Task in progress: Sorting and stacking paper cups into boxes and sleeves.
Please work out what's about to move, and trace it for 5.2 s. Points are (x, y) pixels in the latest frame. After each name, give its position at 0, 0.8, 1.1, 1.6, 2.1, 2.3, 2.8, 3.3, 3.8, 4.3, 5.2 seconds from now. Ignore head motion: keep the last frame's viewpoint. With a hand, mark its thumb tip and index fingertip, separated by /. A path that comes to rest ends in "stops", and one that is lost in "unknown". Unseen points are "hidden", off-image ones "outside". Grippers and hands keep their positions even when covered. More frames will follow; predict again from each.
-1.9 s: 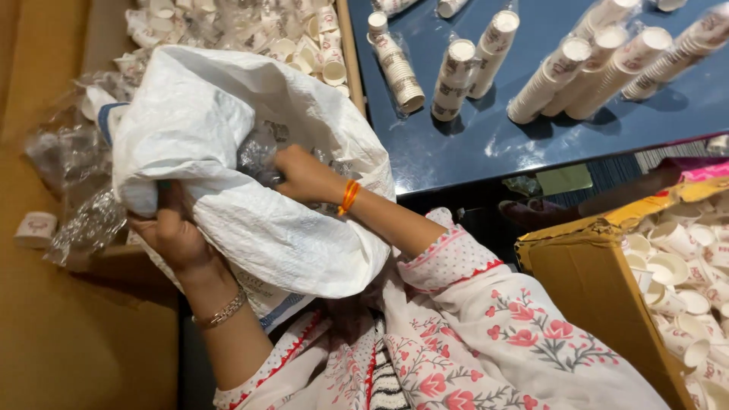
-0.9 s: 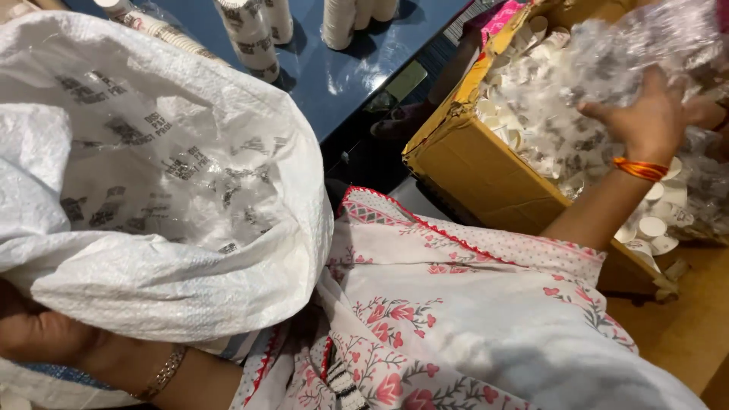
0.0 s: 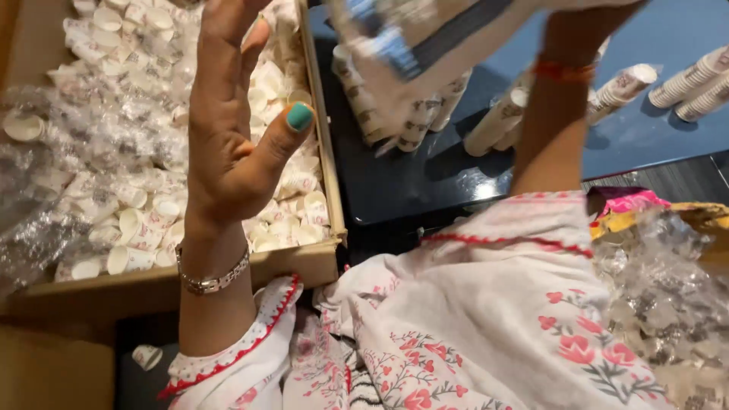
white woven sack with blue stripe: (439, 40) (463, 35) (473, 32) stops
tall stack of white paper cups: hidden hidden hidden (277, 140) (280, 126) (301, 108) (301, 111) (294, 103) (303, 63) (300, 66) (314, 68)
loose heap of clear plastic sleeves: (57, 194) (57, 194) (57, 194) (26, 145) (84, 127) (114, 104) (114, 104) (114, 104) (114, 104) (135, 100) (126, 114)
left hand: (302, 104)/(258, 9) (284, 105)/(279, 66) (293, 130)/(290, 60) (137, 77)/(134, 69) (188, 104)/(168, 97) (279, 97)/(269, 86) (291, 132)/(273, 113) (294, 117)/(276, 90) (285, 96)/(278, 56) (219, 87)/(213, 66) (306, 82)/(296, 39)

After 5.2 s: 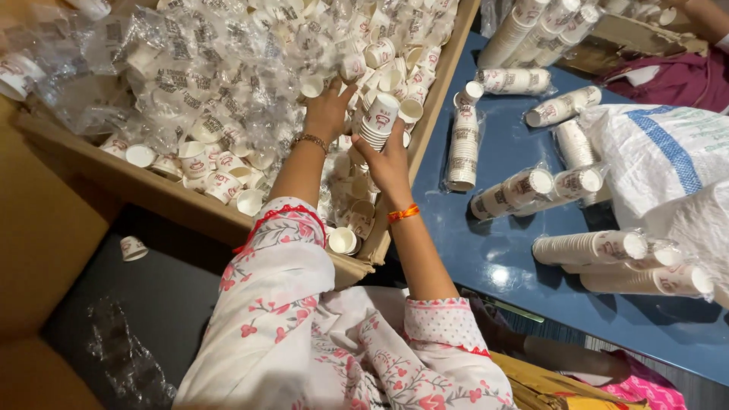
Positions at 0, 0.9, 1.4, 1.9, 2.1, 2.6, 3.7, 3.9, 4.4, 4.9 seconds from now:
tall stack of white paper cups: (378, 121) (335, 143) (327, 138) (327, 133) (330, 125) (339, 121) (335, 127) (326, 135) (359, 124) (481, 234)
short stack of white paper cups: hidden (303, 82) (309, 82) (327, 104) hidden hidden hidden hidden hidden hidden
short stack of white paper cups: hidden hidden hidden hidden hidden hidden (295, 64) (319, 77) (359, 96) hidden
loose heap of clear plastic sleeves: (188, 80) (188, 80) (188, 80) (188, 80) (188, 80) (193, 89) (173, 99) stops
left hand: (350, 123)/(356, 84) (295, 63)/(307, 65) (314, 76)/(297, 54) (333, 95)/(335, 89) (314, 102)/(318, 120) (297, 113)/(285, 78) (310, 81)/(297, 63) (326, 83)/(315, 52) (348, 95)/(367, 90) (333, 164)/(341, 143)
right hand: (355, 138)/(383, 113) (338, 159)/(349, 121) (327, 146)/(343, 112) (321, 144)/(340, 102) (325, 138)/(344, 103) (333, 135)/(353, 100) (328, 144)/(345, 107) (324, 153)/(338, 118) (347, 137)/(366, 107) (445, 229)/(484, 207)

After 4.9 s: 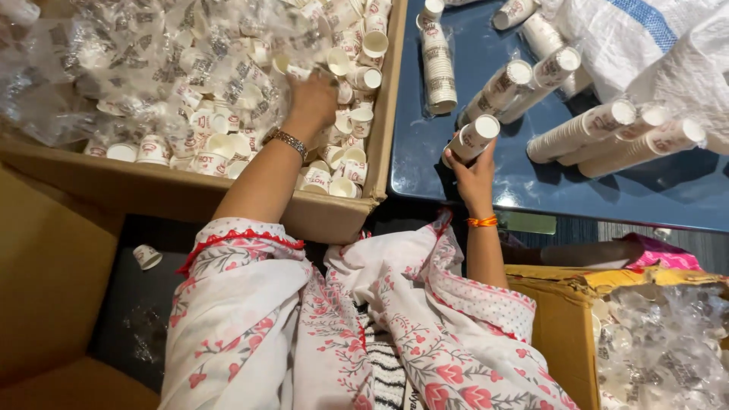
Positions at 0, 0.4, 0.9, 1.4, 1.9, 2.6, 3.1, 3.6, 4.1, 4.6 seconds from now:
tall stack of white paper cups: (473, 139) (477, 145) (477, 145) (477, 145) (477, 145) (477, 145) (477, 145) (477, 145) (459, 102) (458, 112)
short stack of white paper cups: hidden hidden (352, 91) (374, 67) (350, 78) (368, 71) (500, 112) hidden hidden hidden
short stack of white paper cups: hidden hidden hidden hidden hidden hidden hidden (344, 105) (353, 101) (344, 88)
left hand: (325, 112)/(329, 89) (310, 65)/(309, 67) (335, 77)/(339, 65) (344, 70)/(338, 71) (342, 167)/(357, 139) (320, 178)/(317, 165) (322, 173)/(315, 160) (340, 111)/(339, 74) (354, 125)/(353, 90) (353, 109)/(349, 72)
right hand: (446, 153)/(483, 122) (460, 185)/(474, 177) (346, 108)/(357, 74) (356, 70)/(393, 31) (331, 86)/(363, 43) (347, 89)/(383, 58) (485, 110)/(512, 98) (395, 108)/(417, 84) (441, 134)/(468, 114) (459, 164)/(481, 156)

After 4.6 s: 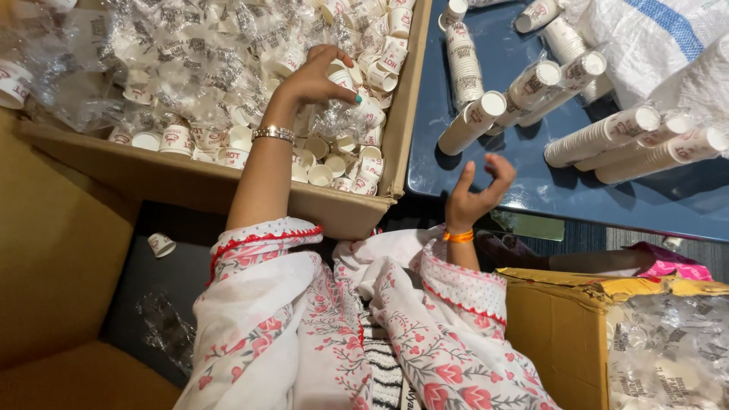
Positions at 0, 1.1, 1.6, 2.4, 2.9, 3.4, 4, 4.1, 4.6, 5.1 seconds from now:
short stack of white paper cups: (343, 82) (318, 80) hidden hidden hidden hidden hidden hidden hidden hidden
clear printed plastic sleeve: (336, 121) (336, 121) (327, 65) (309, 39) (299, 37) (298, 43) (304, 50) (301, 52) (277, 39) (427, 139)
left hand: (351, 104)/(348, 66) (300, 86)/(308, 70) (293, 60)/(297, 45) (249, 33)/(250, 23) (248, 21)/(253, 16) (238, 21)/(226, 17) (251, 27)/(250, 34) (242, 23)/(242, 30) (183, 18)/(189, 27) (403, 89)/(398, 88)
right hand: (458, 161)/(480, 153) (474, 96)/(505, 68) (349, 72)/(346, 67) (385, 30)/(384, 27) (351, 45)/(356, 35) (345, 55)/(354, 35) (348, 50)/(354, 41) (351, 49)/(358, 39) (355, 50)/(363, 41) (433, 117)/(407, 103)

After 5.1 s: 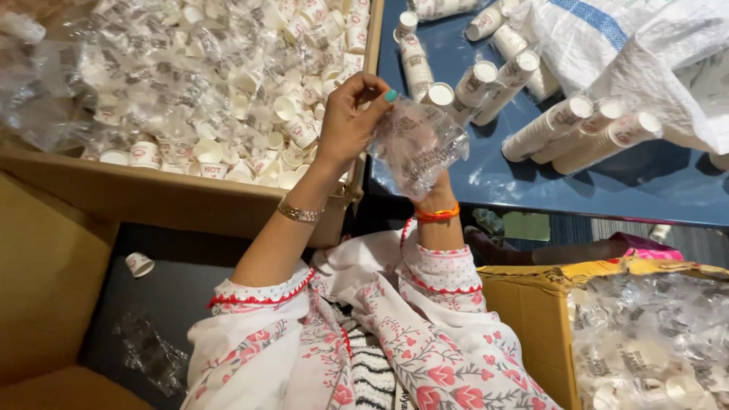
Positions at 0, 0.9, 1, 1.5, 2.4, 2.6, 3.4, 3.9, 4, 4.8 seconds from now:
tall stack of white paper cups: (431, 108) (444, 115) (447, 110) (393, 97) (354, 127) (340, 134) (333, 138) (532, 138) (533, 131) (627, 167)
clear printed plastic sleeve: (417, 142) (449, 108) (450, 104) (396, 101) (354, 127) (340, 134) (333, 138) (531, 138) (533, 131) (627, 167)
left hand: (392, 94)/(388, 93) (416, 114)/(413, 104) (411, 121)/(408, 113) (373, 41)/(376, 48) (342, 44)/(340, 51) (329, 50)/(327, 54) (325, 64)/(329, 85) (346, 89)/(344, 97) (347, 92)/(344, 98) (340, 94)/(334, 92)
right hand: (425, 121)/(400, 107) (451, 128)/(452, 115) (445, 132)/(446, 119) (408, 86)/(407, 70) (358, 65)/(360, 57) (333, 91)/(344, 68) (333, 124)/(328, 88) (484, 153)/(508, 147) (488, 147)/(514, 140) (437, 77)/(458, 41)

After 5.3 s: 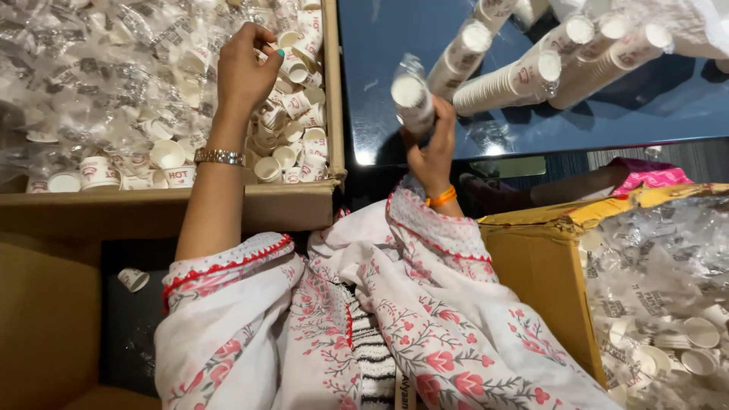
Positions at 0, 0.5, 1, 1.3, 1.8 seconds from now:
plastic-sleeved stack of paper cups: (413, 105) (543, 119) (560, 84) (515, 102) (515, 102)
plastic-sleeved stack of paper cups: (458, 60) (507, 79) (520, 57) (465, 76) (465, 76)
plastic-sleeved stack of paper cups: (492, 14) (492, 14) (528, 20) (480, 38) (480, 38)
left hand: (285, 57)/(274, 42) (485, 112)/(472, 69) (495, 101)/(484, 37) (448, 172)/(438, 116) (302, 250)/(298, 237)
right hand: (412, 127)/(437, 98) (498, 137)/(544, 120) (518, 107)/(560, 102) (459, 81)/(480, 82) (353, 37)/(360, 34)

